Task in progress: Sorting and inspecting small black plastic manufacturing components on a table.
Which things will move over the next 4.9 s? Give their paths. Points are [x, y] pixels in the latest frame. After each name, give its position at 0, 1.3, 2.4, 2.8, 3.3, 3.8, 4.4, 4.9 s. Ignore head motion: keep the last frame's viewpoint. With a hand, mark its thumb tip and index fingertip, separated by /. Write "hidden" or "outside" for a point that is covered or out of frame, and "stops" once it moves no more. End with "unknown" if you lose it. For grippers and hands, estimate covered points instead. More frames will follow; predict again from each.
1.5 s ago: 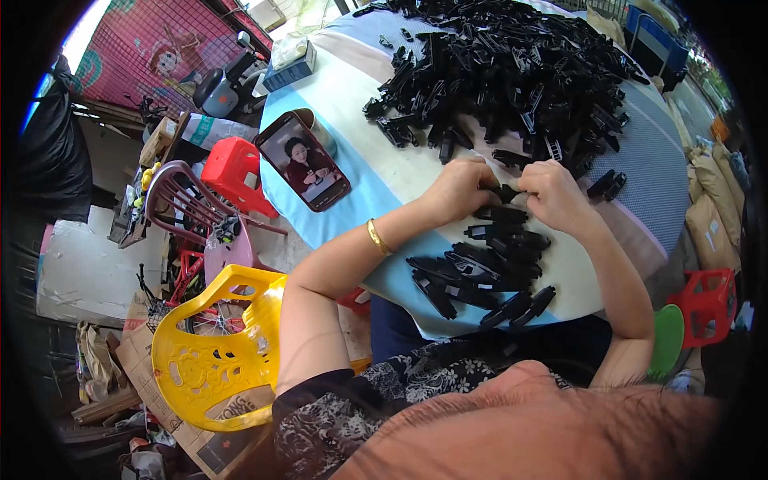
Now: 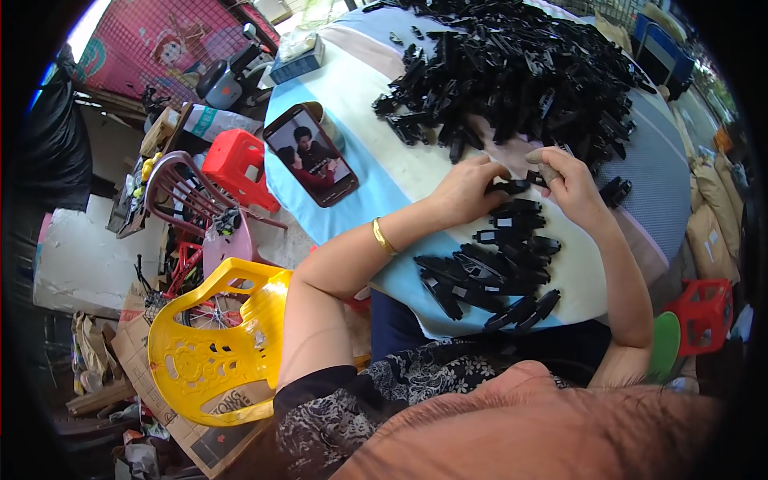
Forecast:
black plastic hair clip: hidden hidden hidden [515, 187] [516, 187] [513, 206] hidden hidden
black plastic hair clip: hidden hidden hidden [459, 134] [459, 134] [464, 132] [511, 192] [512, 192]
left hand: [500, 200]/[505, 182] [492, 192]/[490, 181] [450, 155]/[447, 142] [493, 186]/[504, 173] [496, 192]/[497, 180] [454, 147]/[462, 126] [490, 196]/[506, 179] [486, 196]/[501, 181]
right hand: [547, 172]/[529, 159] [546, 190]/[536, 180] [484, 155]/[487, 147] [539, 182]/[533, 167] [539, 194]/[529, 186] [537, 176]/[539, 169] [470, 71]/[464, 48] [471, 114]/[462, 102]

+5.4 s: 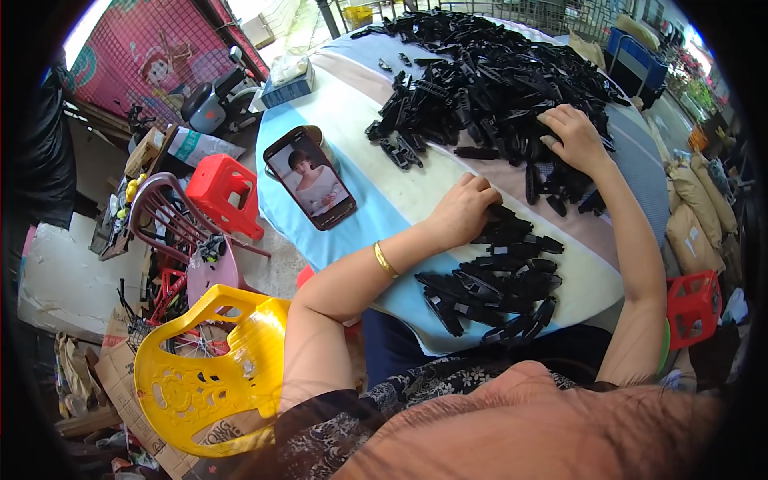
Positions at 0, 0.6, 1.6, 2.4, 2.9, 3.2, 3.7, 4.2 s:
black plastic hair clip: [499, 212] [496, 203] [487, 191] [502, 219] [504, 222] [513, 242] stops
black plastic hair clip: [532, 182] [532, 182] [532, 182] [532, 182] [532, 182] [532, 182] [510, 185] [518, 202]
small black clip piece: hidden hidden hidden hidden hidden [558, 202] [534, 203] [539, 200]
left hand: [480, 215]/[494, 203] [480, 215]/[490, 198] [486, 209]/[486, 194] [486, 223]/[488, 209] [492, 231]/[492, 218] [512, 226]/[508, 212] [499, 203]/[490, 190] [495, 204]/[507, 194]
right hand: [544, 140]/[542, 119] [529, 142]/[525, 131] [548, 188]/[549, 179] [531, 227]/[526, 216] [524, 228]/[521, 220] [561, 209]/[562, 203] [545, 213]/[541, 199] [540, 211]/[538, 196]

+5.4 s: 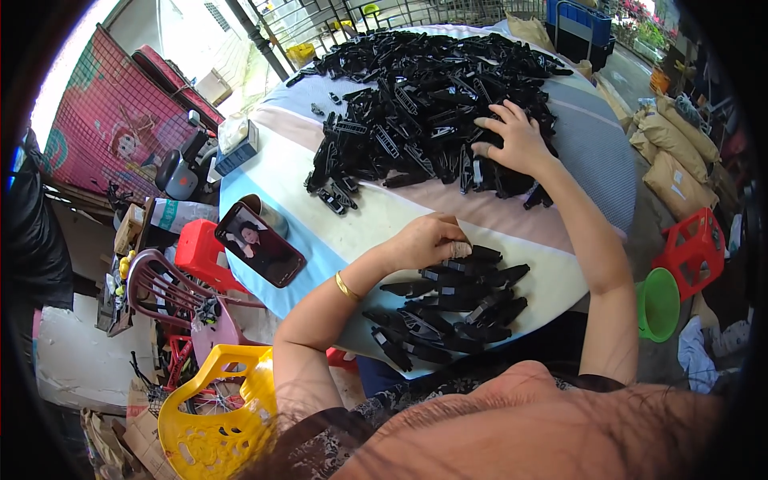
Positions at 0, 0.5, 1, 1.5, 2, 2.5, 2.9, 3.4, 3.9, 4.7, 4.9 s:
black plastic hair clip: hidden hidden [470, 205] [472, 218] [460, 215] [463, 221] [468, 222] [473, 239] stops
black plastic hair clip: hidden hidden hidden hidden hidden hidden hidden hidden [483, 191] [463, 213] [473, 217]
left hand: [463, 255]/[463, 246] [480, 203]/[491, 163] [458, 214]/[470, 186] [463, 231]/[465, 211] [455, 226]/[462, 205] [460, 233]/[457, 218] [451, 232]/[450, 220] [468, 227]/[467, 208] [454, 218]/[470, 199] [448, 213]/[463, 196] [460, 225]/[462, 212]
right hand: [480, 149]/[483, 120] [534, 132]/[527, 115] [537, 147]/[532, 131] [524, 163]/[519, 152] [488, 146]/[483, 134] [485, 218]/[475, 209] [504, 215]/[494, 210] [496, 190]/[493, 184] [494, 161]/[486, 148] [509, 210]/[497, 202] [500, 216]/[488, 209]

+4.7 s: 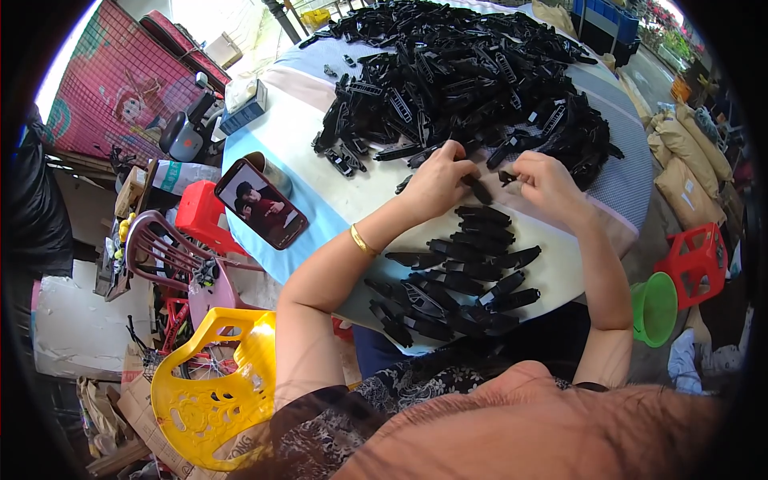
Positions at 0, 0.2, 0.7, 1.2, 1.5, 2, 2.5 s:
left hand: [461, 186]/[477, 170] [471, 199]/[475, 186] [472, 208]/[473, 195] [473, 195]/[475, 173] [470, 190]/[481, 181] [472, 196]/[482, 185] [461, 198]/[463, 185]
right hand: [524, 190]/[512, 180] [513, 194]/[503, 186] [508, 194]/[501, 190] [494, 192]/[487, 182] [523, 131]/[519, 122] [511, 133]/[510, 127] [500, 183]/[486, 172]

